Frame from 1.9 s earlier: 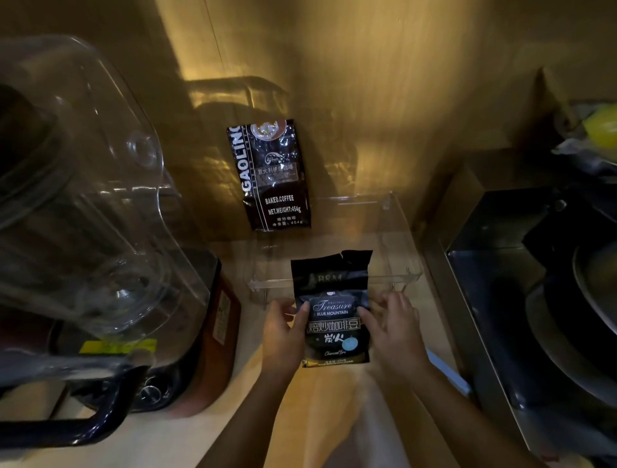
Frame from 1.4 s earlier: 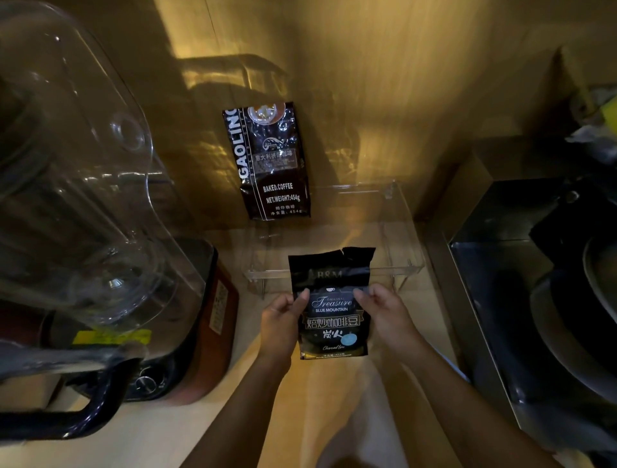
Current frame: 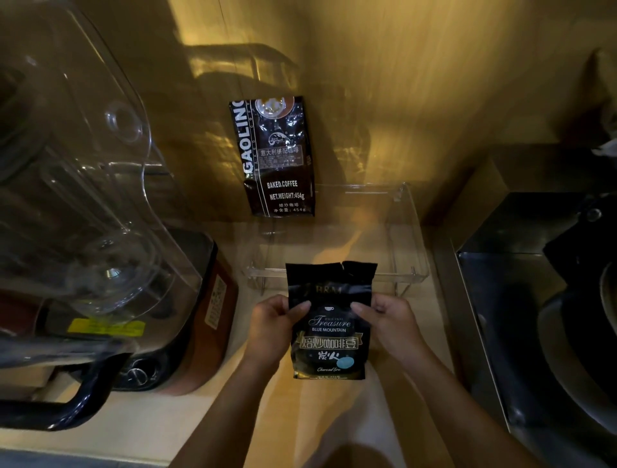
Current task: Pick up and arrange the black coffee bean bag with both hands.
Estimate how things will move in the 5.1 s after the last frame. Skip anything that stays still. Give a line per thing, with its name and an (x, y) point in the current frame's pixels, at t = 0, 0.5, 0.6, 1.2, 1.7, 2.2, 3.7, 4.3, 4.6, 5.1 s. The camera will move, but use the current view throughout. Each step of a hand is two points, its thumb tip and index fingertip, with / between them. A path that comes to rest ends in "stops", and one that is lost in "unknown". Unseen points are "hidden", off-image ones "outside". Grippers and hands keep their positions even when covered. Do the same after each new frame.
black Treasure Blue Mountain coffee bag: (331, 321) (331, 334) (331, 335) (329, 327) (330, 342) (327, 325) (331, 341) (331, 354) stops
left hand: (307, 303)/(299, 316) (299, 323)/(303, 306) (301, 326)/(310, 305) (288, 309)/(299, 302) (317, 323)/(320, 309) (305, 301)/(309, 314) (310, 319)/(315, 302) (312, 315)/(316, 312) (313, 313)/(314, 309) (332, 319)/(334, 317)
right hand: (351, 305)/(355, 315) (357, 322)/(349, 304) (354, 325)/(347, 308) (370, 318)/(352, 303) (346, 321)/(345, 314) (341, 309)/(342, 301) (358, 308)/(357, 321) (351, 319)/(348, 304) (346, 317)/(341, 311) (349, 318)/(343, 310)

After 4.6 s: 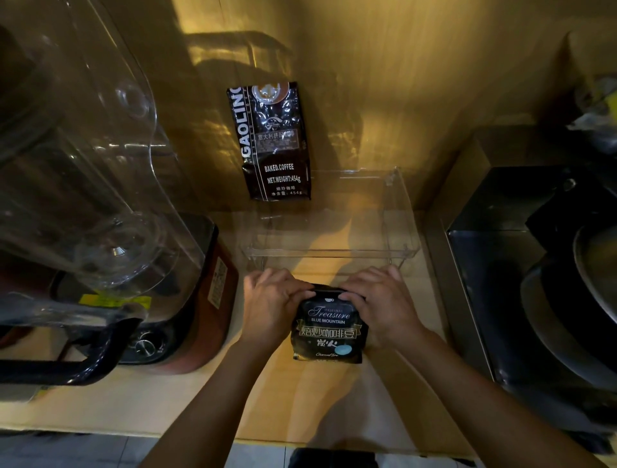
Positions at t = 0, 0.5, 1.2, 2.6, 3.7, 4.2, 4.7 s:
left hand: (311, 286)/(312, 283) (329, 291)/(332, 290) (311, 288)/(315, 285) (334, 275)/(337, 274) (342, 276)/(337, 283) (340, 275)/(337, 279) (331, 270)/(320, 274)
right hand: (342, 290)/(338, 284) (345, 290)/(340, 283) (346, 285)/(347, 287) (354, 276)/(351, 273) (351, 275)/(364, 289) (355, 279)/(354, 263) (351, 272)/(355, 281)

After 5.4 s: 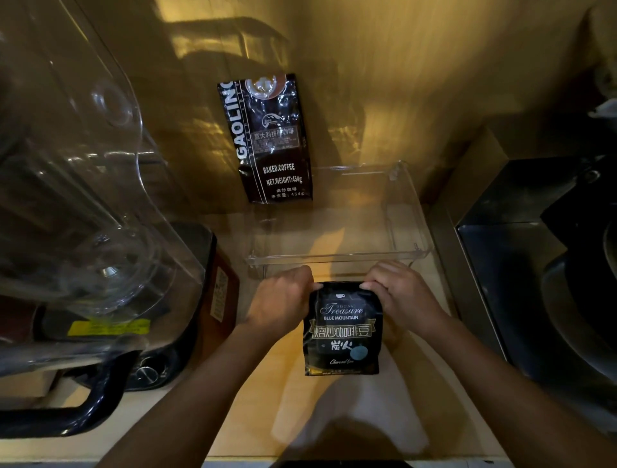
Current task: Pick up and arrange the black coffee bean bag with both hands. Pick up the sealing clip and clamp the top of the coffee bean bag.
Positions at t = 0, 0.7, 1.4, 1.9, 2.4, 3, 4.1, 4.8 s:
black Treasure Blue Mountain coffee bag: (342, 329) (344, 328) (345, 329) (350, 335) (346, 333) (345, 334) (345, 341) (342, 345)
light blue sealing clip: hidden hidden hidden hidden hidden (419, 326) (397, 307) (392, 308)
left hand: (320, 281)/(307, 285) (338, 283)/(340, 282) (340, 284)/(342, 287) (359, 292)/(360, 292) (354, 287)/(360, 281) (354, 284)/(358, 284) (368, 293)/(366, 297) (367, 291)/(366, 306)
right hand: (366, 279)/(371, 289) (353, 281)/(355, 283) (371, 285)/(380, 296) (371, 288)/(373, 290) (407, 304)/(405, 300) (429, 340)/(429, 331) (390, 315)/(391, 300) (409, 320)/(403, 309)

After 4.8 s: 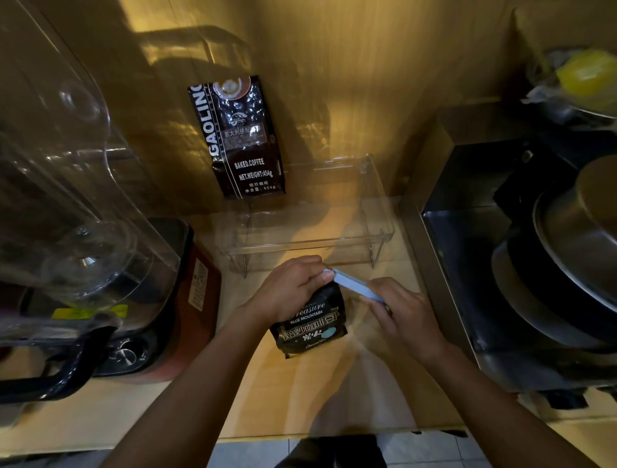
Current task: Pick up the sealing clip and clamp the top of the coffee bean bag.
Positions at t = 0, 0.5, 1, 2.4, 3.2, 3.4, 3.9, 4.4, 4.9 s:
light blue sealing clip: (355, 286) (363, 286) (371, 277) (344, 281) (353, 283) (342, 287) (337, 288) (330, 287) (319, 284)
left hand: (331, 270)/(332, 285) (330, 268)/(333, 283) (323, 267)/(324, 263) (327, 273)/(330, 276) (327, 273)/(328, 277) (329, 278)/(328, 280) (327, 275)/(324, 279) (325, 278)/(328, 278) (332, 281)/(330, 273)
right hand: (369, 295)/(366, 287) (364, 298)/(373, 292) (371, 293)/(377, 291) (343, 290)/(346, 278) (354, 290)/(355, 281) (337, 292)/(339, 286) (343, 297)/(343, 282) (327, 297)/(326, 285) (327, 294)/(328, 285)

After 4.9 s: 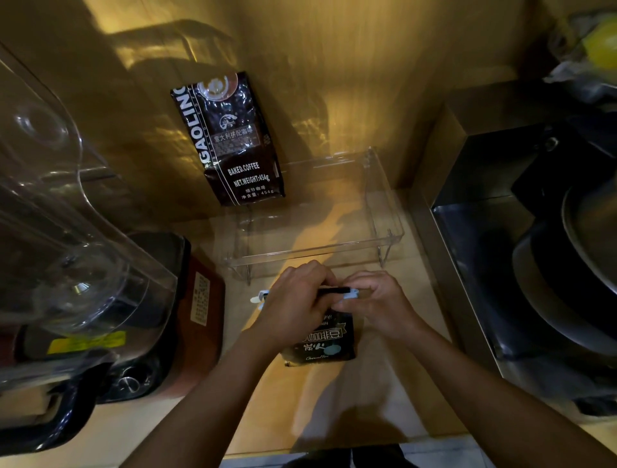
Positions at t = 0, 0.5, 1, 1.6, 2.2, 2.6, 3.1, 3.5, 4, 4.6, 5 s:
black Treasure Blue Mountain coffee bag: (324, 331) (316, 330) (322, 329) (324, 328) (319, 326) (315, 325) stops
light blue sealing clip: (326, 294) (318, 300) (321, 299) (320, 293) (315, 293) (311, 292) (311, 293) (310, 293) (313, 294) (307, 289) (302, 294)
left hand: (339, 291)/(337, 284) (313, 288)/(314, 291) (316, 293)/(316, 290) (329, 294)/(327, 283) (321, 296)/(316, 285) (318, 297)/(313, 277) (311, 297)/(310, 284) (312, 301)/(309, 288) (307, 284)/(314, 278) (300, 289)/(297, 282) (301, 296)/(293, 279)
right hand: (334, 305)/(335, 296) (333, 306)/(338, 298) (331, 305)/(327, 292) (328, 301)/(331, 295) (331, 299)/(332, 293) (329, 299)/(330, 283) (329, 297)/(328, 283) (330, 296)/(327, 285) (330, 295)/(325, 280) (330, 289)/(325, 277) (318, 285)/(315, 278)

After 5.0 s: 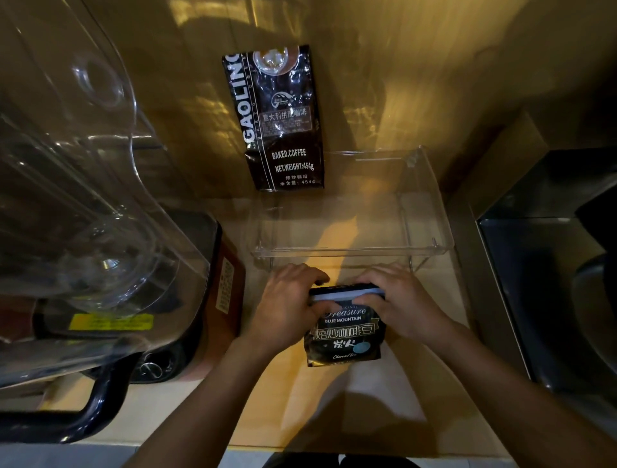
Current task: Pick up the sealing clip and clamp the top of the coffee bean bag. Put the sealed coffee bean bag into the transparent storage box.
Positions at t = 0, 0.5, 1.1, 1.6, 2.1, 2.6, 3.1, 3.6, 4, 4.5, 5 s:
light blue sealing clip: (336, 295) (337, 294) (332, 296) (333, 296) (335, 295) (343, 289) (346, 290) (351, 295) (357, 292) (346, 300) (353, 289)
left hand: (336, 298)/(327, 278) (317, 300)/(312, 287) (316, 309)/(313, 297) (309, 301)/(309, 293) (315, 290)/(303, 288) (323, 287)/(308, 283) (329, 288)/(324, 282) (351, 294)/(350, 276) (344, 291)/(352, 283) (329, 337)/(316, 274) (338, 355)/(323, 292)
right hand: (355, 289)/(351, 280) (355, 293)/(353, 278) (352, 295)/(356, 284) (351, 294)/(355, 278) (356, 294)/(361, 286) (367, 291)/(369, 282) (367, 294)/(372, 285) (363, 293)/(366, 285) (363, 294)/(368, 289) (363, 311)/(359, 282) (354, 355)/(372, 303)

